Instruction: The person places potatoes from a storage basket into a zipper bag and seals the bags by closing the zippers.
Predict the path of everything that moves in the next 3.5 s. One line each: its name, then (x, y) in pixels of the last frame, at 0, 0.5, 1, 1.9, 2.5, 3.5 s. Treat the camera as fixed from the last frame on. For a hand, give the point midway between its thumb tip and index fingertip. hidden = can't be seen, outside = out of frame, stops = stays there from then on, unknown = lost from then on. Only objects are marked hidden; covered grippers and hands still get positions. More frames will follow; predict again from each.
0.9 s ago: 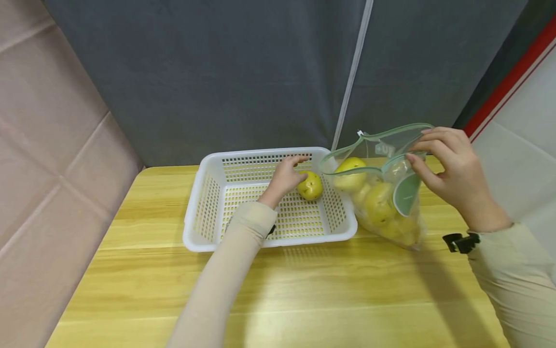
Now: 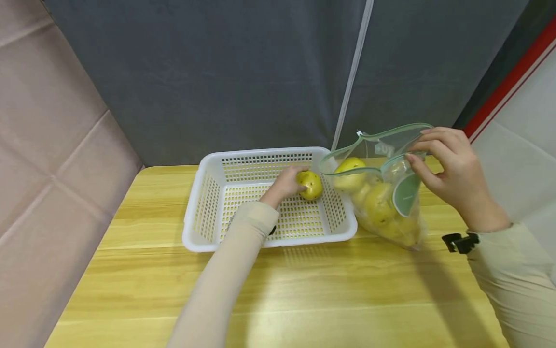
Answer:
yellow potato: (309, 186) (311, 190) (312, 196) (311, 199) (309, 194) hidden
left hand: (308, 178) (311, 183) (311, 190) (312, 194) (311, 189) unknown

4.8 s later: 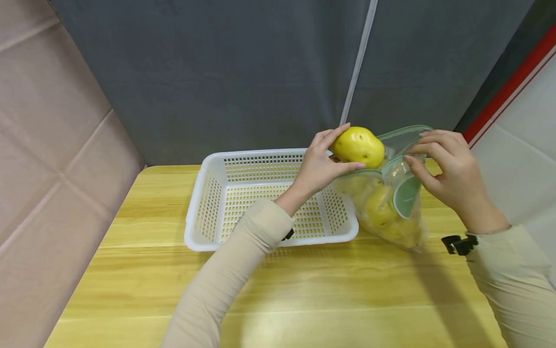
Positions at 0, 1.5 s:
yellow potato: (359, 149) (362, 177)
left hand: (358, 144) (336, 155)

